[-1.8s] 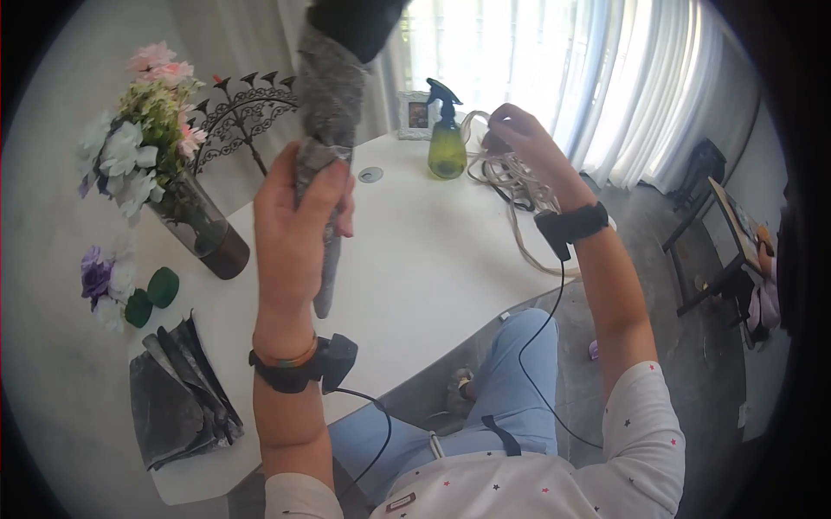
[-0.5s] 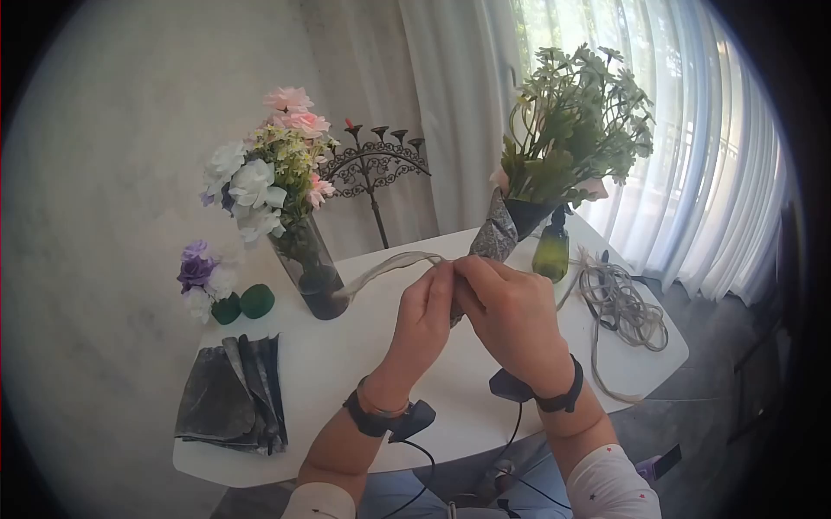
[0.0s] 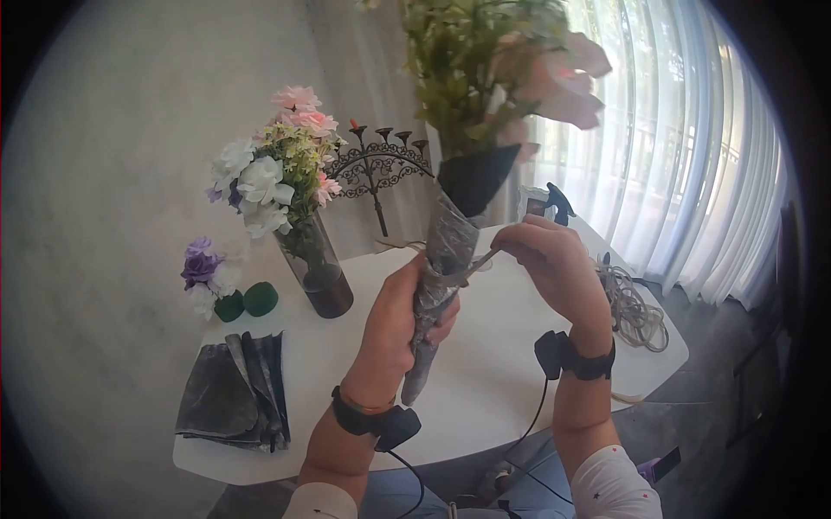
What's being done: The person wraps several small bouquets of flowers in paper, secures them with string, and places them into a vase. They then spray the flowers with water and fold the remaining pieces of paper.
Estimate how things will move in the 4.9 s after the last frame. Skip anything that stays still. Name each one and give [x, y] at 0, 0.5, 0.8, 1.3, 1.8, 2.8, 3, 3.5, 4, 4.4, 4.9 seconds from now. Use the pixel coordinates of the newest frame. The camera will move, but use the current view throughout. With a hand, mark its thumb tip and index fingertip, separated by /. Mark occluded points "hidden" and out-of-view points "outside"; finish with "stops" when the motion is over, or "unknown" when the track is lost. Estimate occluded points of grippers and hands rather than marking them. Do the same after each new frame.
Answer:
bouquet wrapped in gray paper: [454, 221] [515, 242] [457, 211] [503, 258] [510, 272] [379, 187] [432, 219] [540, 290] [389, 196] [467, 232] [491, 290]
beige ribbon: [452, 276] [461, 264] [423, 242] [463, 280] [482, 281] [389, 247] [417, 260] [487, 285] [389, 244] [432, 259] [474, 294]
left hand: [412, 254]/[450, 277] [458, 268]/[481, 275] [420, 248]/[432, 237] [451, 280]/[446, 250] [468, 290]/[468, 255] [339, 238]/[346, 233] [381, 245]/[407, 246] [479, 293]/[502, 300] [378, 244]/[394, 237] [414, 258]/[414, 232] [449, 295]/[462, 273]
right hand: [515, 249]/[508, 243] [481, 253]/[477, 246] [505, 239]/[506, 236] [484, 281]/[465, 249] [491, 279]/[501, 265] [501, 265]/[512, 268] [510, 233]/[514, 238] [491, 254]/[495, 248] [515, 242]/[519, 246] [515, 253]/[497, 230] [491, 279]/[493, 266]

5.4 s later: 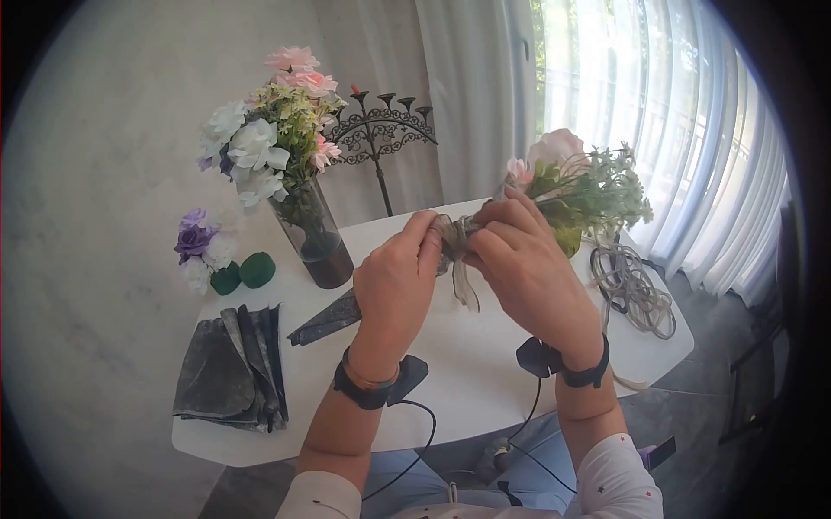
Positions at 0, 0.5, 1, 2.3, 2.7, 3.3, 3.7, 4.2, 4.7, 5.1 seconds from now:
bouquet wrapped in gray paper: [478, 227] [420, 180] [553, 298] [499, 267] [512, 282] [524, 293] [488, 250] [535, 320] [545, 300] [465, 212]
beige ribbon: [453, 240] [403, 230] [489, 297] [475, 253] [501, 268] [506, 257] [464, 219] [529, 317] [528, 277] [442, 244]
left hand: [435, 229]/[432, 219] [364, 206]/[383, 203] [483, 265]/[497, 276] [476, 250]/[470, 274] [491, 270]/[477, 287] [499, 278]/[480, 298] [443, 238]/[429, 246] [495, 308]/[491, 312] [510, 278]/[503, 274] [405, 211]/[410, 217]
right hand: [480, 257]/[485, 252] [469, 245]/[461, 245] [498, 216]/[496, 213] [494, 277]/[496, 267] [518, 246]/[517, 248] [559, 280]/[543, 268] [555, 314]/[529, 320] [477, 255]/[469, 245] [563, 210]/[554, 205] [479, 325]/[480, 299]

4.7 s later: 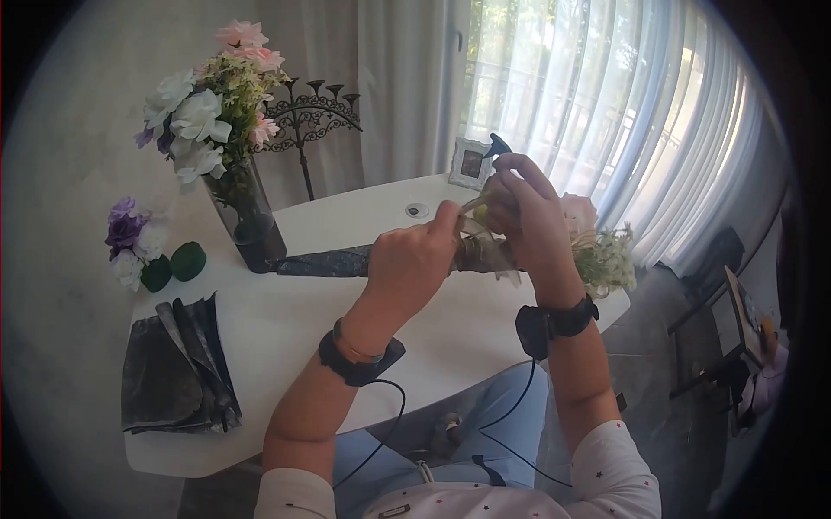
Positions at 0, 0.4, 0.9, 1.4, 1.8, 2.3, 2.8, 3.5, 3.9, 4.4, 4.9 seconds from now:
bouquet wrapped in gray paper: [493, 254] [411, 181] [512, 223] [481, 215] [473, 248] [464, 249] [473, 206] [500, 223] [469, 250] [427, 275] [441, 273]
beige ribbon: [476, 234] [390, 208] [475, 235] [462, 224] [455, 254] [440, 235] [434, 226] [456, 257] [422, 283] [399, 271] [421, 273]
left hand: [458, 236]/[451, 233] [348, 180]/[351, 188] [458, 223]/[468, 237] [446, 218]/[456, 231] [445, 242]/[452, 243] [435, 234]/[437, 232] [419, 214]/[435, 218] [444, 233]/[470, 256] [418, 262]/[445, 269] [410, 285]/[405, 280] [406, 263]/[407, 254]
right hand: [507, 172]/[498, 168] [439, 276]/[436, 253] [474, 256]/[461, 246] [510, 256]/[500, 249] [443, 221]/[455, 228] [448, 225]/[441, 219] [461, 228]/[449, 216] [466, 219]/[457, 205] [421, 253]/[411, 238] [417, 280]/[412, 256] [425, 280]/[420, 279]

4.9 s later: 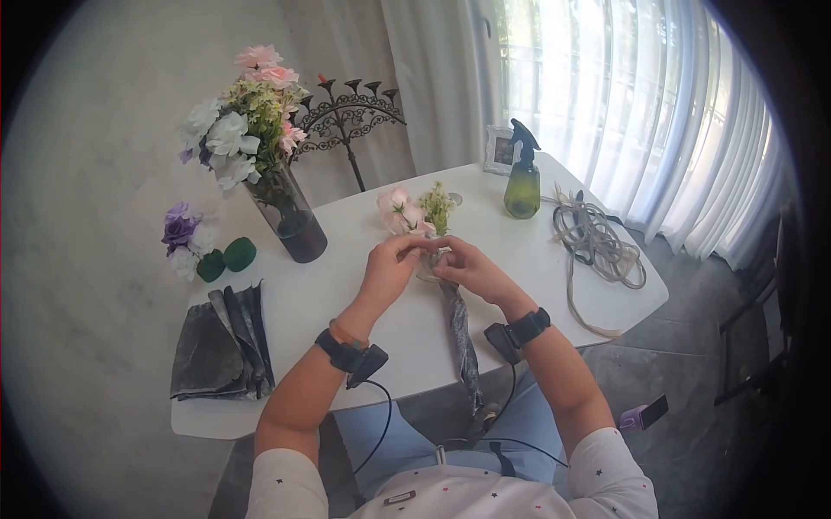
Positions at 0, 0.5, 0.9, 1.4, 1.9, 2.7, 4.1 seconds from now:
beige ribbon: [435, 259] [437, 254] [444, 258] [442, 253] [455, 258] [440, 268] [443, 262]
left hand: [420, 251]/[423, 243] [428, 264]/[433, 263] [439, 258]/[442, 267] [436, 257]/[438, 266] [429, 277]/[429, 276] [441, 254]/[440, 251] [443, 269]/[440, 266]
right hand: [438, 267]/[433, 265] [444, 254]/[431, 257] [450, 258]/[444, 255] [446, 251]/[438, 255] [488, 219]/[480, 223] [448, 267]/[447, 268] [449, 260]/[448, 260]

